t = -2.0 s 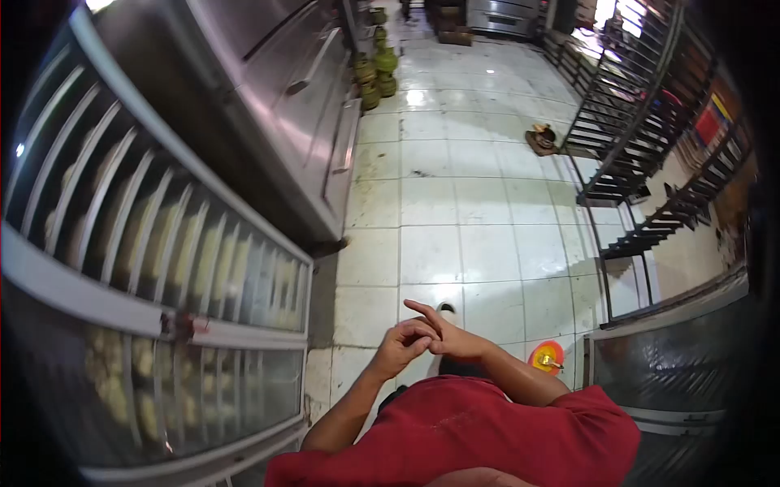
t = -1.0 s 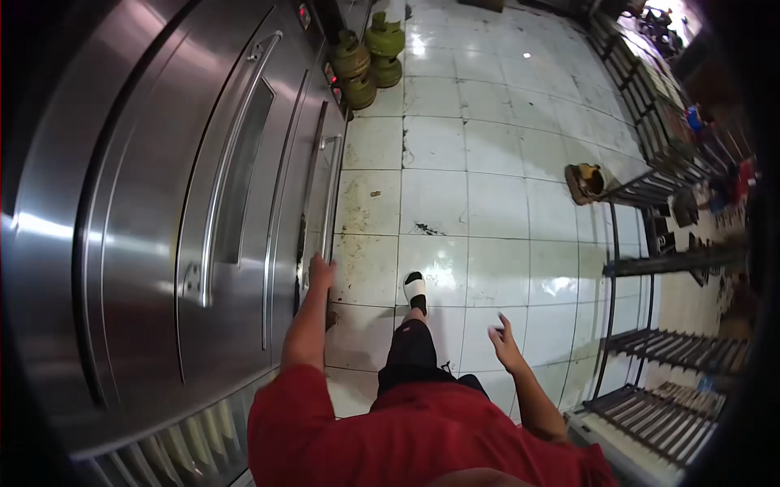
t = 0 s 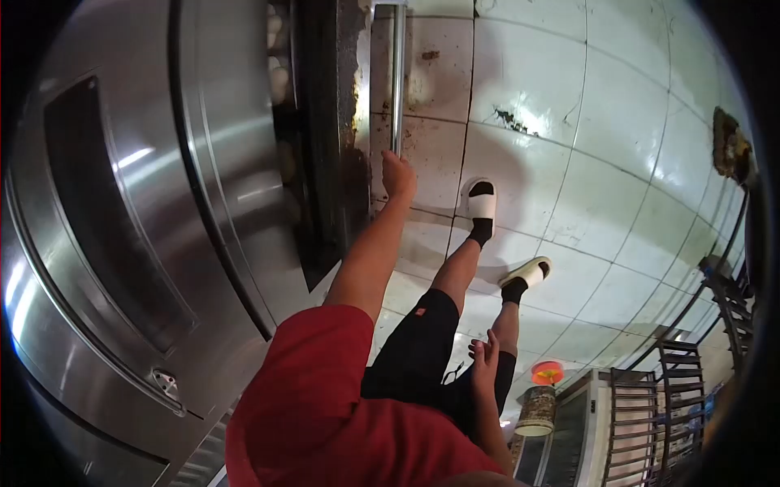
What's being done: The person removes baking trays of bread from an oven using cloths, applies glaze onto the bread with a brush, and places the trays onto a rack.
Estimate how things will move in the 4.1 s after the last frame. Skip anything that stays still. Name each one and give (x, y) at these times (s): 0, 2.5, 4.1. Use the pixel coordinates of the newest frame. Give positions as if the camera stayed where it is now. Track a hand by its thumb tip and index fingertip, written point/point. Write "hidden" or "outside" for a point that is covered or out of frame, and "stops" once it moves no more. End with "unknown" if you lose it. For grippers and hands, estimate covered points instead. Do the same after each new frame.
steel oven door with bar handle: (347, 122) (396, 130) (396, 130)

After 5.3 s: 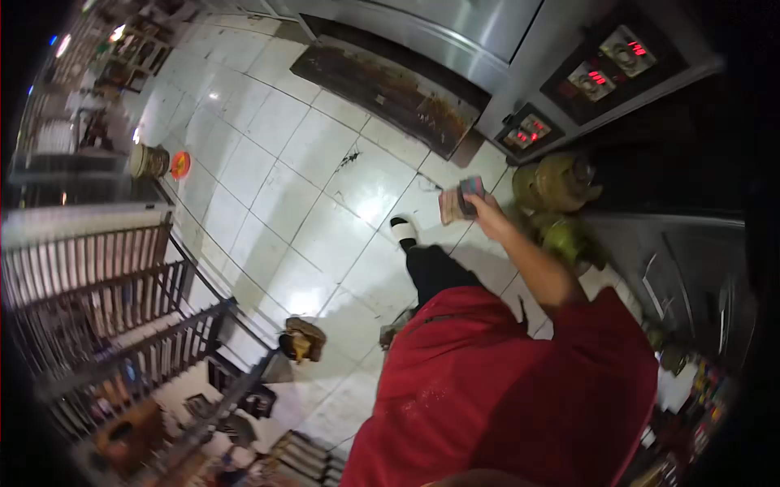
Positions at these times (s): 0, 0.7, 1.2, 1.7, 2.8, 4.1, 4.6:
brown folded cloth: (394, 334) (258, 148) (259, 143) (250, 112) (337, 118) (265, 125) (300, 87)
pink and blue striped cloth: (462, 201) (330, 65) (355, 32) (332, 36) (345, 136) (329, 93) (368, 69)
tray of pale sprinkled flower breads: hidden hidden hidden (375, 46) (370, 82) (319, 79) (341, 58)
left hand: (385, 335)/(389, 338) (258, 173)/(262, 174) (248, 156)/(250, 156) (244, 116)/(245, 114) (327, 120)/(330, 120) (270, 126)/(267, 126) (304, 83)/(305, 83)
right hand: (465, 193)/(460, 192) (351, 81)/(356, 81) (355, 34)/(362, 33) (340, 49)/(345, 48) (354, 157)/(357, 161) (334, 111)/(342, 113) (399, 102)/(405, 104)

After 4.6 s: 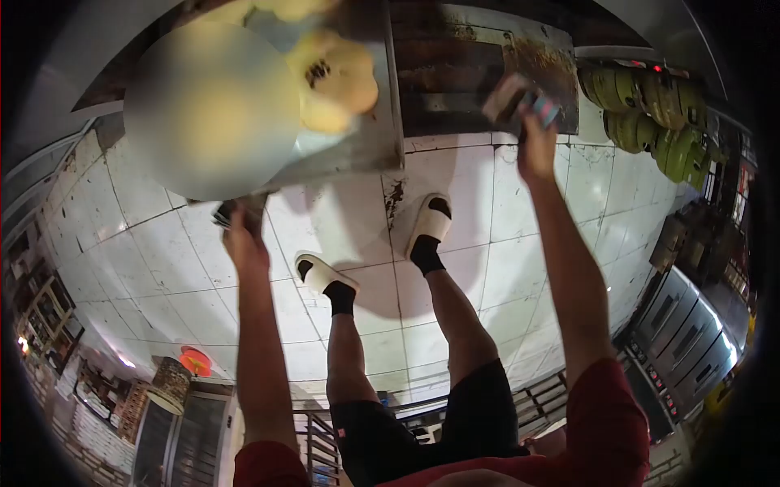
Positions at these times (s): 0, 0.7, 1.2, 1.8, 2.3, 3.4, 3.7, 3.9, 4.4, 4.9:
steel oven door with bar handle: (427, 85) (427, 85) (427, 85) (427, 85) (427, 85) (427, 85) (427, 85) (427, 85) (385, 94) (395, 15)
brown folded cloth: (238, 213) (421, 199) (434, 231) (244, 223) (355, 218) (425, 193) (388, 201) (351, 183) (324, 155) (322, 84)
pink and blue striped cloth: (522, 103) (505, 173) (491, 220) (461, 218) (483, 243) (543, 245) (535, 191) (542, 116) (516, 49) (492, 320)
tray of pale sprinkled flower breads: (292, 91) outside outside outside outside outside outside outside outside hidden
tray of pale sprinkled flower breads: hidden outside (485, 112) (380, 130) (378, 107) (505, 136) (494, 78) (477, 36) hidden hidden
left hand: (241, 206)/(240, 202) (407, 200)/(411, 189) (442, 234)/(440, 224) (256, 240)/(257, 229) (348, 213)/(357, 214) (430, 197)/(431, 192) (394, 209)/(391, 197) (350, 188)/(350, 182) (312, 141)/(317, 139) (334, 92)/(327, 70)
right hand: (523, 109)/(522, 99) (489, 27)/(488, 14) (488, 233)/(489, 218) (466, 209)/(458, 204) (488, 240)/(481, 233) (547, 243)/(543, 235) (545, 185)/(536, 178) (551, 109)/(544, 106) (518, 61)/(518, 51) (500, 322)/(497, 311)

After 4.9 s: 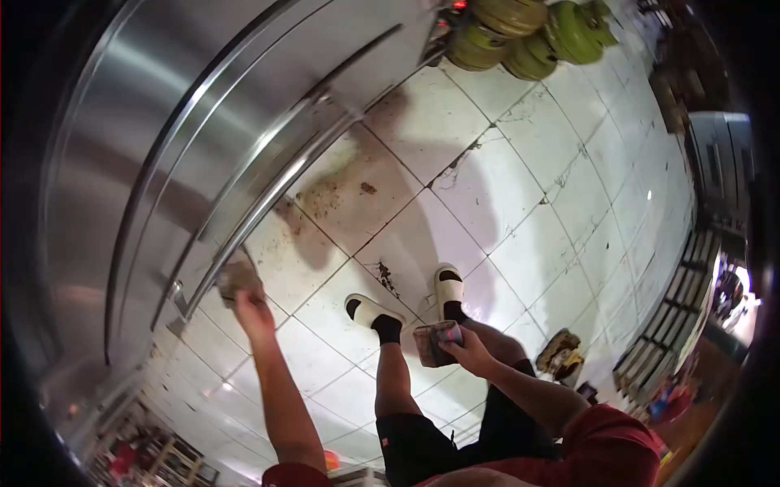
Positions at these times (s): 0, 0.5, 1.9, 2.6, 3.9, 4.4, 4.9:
steel oven door with bar handle: (274, 177) (246, 5) stops
brown folded cloth: (239, 281) (474, 82) (479, 39) hidden (442, 443) (536, 471) outside
pink and blue striped cloth: (438, 342) (475, 303) (483, 274) (539, 317) (86, 38) (662, 429) (639, 170)
tray of golden flower breads: hidden hidden hidden hidden (173, 6) (293, 125) (377, 271)
left hand: (244, 283)/(239, 271) (470, 74)/(463, 59) (481, 35)/(464, 8) unknown
right hand: (444, 341)/(441, 333) (475, 304)/(471, 298) (489, 281)/(484, 274) (536, 322)/(536, 309) (101, 36)/(104, 22) (670, 429)/(669, 414) (658, 171)/(620, 159)

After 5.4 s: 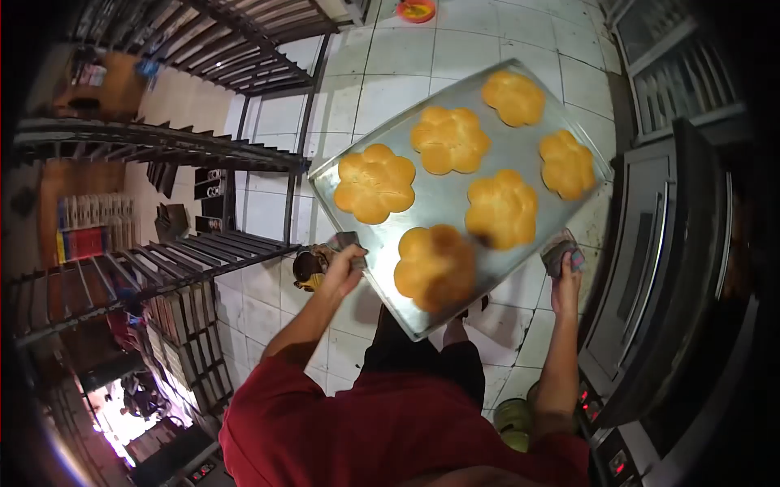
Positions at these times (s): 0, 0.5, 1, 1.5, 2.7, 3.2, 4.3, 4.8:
brown folded cloth: (349, 247) (396, 189) (364, 236) (523, 279) (589, 285) (400, 366) (419, 330) (421, 309)
pink and blue striped cloth: (561, 256) (515, 318) (545, 281) (712, 322) (614, 410) (568, 348) (512, 331) (512, 354)
tray of golden flower breads: (469, 183) (418, 149) (426, 86) stops
tray of golden flower breads, one blemished: (660, 103) (660, 103) (660, 103) (660, 103) (639, 324) (498, 308) (429, 275) (435, 243)
left hand: (366, 249)/(367, 244) (403, 183)/(400, 185) (366, 235)/(364, 232) (513, 288)/(509, 292) (592, 293)/(591, 291) (418, 367)/(414, 363) (424, 324)/(421, 327) (425, 308)/(424, 310)
right hand: (570, 259)/(561, 253) (518, 312)/(516, 315) (555, 286)/(556, 284) (715, 322)/(714, 323) (619, 413)/(619, 404) (578, 339)/(570, 335) (513, 329)/(512, 329) (512, 355)/(514, 352)

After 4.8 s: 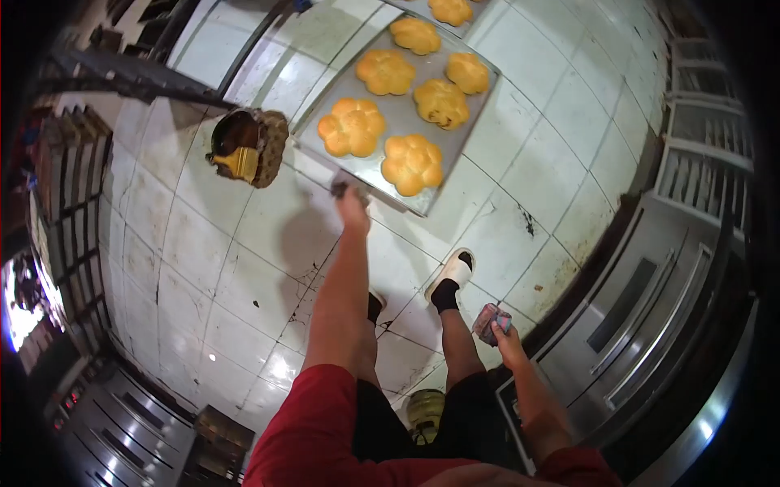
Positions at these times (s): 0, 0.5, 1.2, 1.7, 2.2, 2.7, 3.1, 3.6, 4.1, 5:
steel oven door with window and bar handle: (682, 335) (682, 335) (682, 335) (701, 346) hidden hidden hidden hidden hidden hidden
brown folded cloth: (347, 189) (274, 439) (695, 335) (706, 332) hidden (719, 95) hidden hidden outside outside
pink and blue striped cloth: (491, 324) (586, 442) hidden hidden hidden hidden hidden hidden hidden hidden
tray of golden flower breads, one blemished: (402, 107) (447, 78) stops
left hand: (355, 190)/(351, 193) (285, 435)/(282, 423) (697, 336)/(694, 332) (707, 334)/(704, 337) unknown
right hand: (495, 324)/(491, 322) (591, 441)/(591, 429) unknown

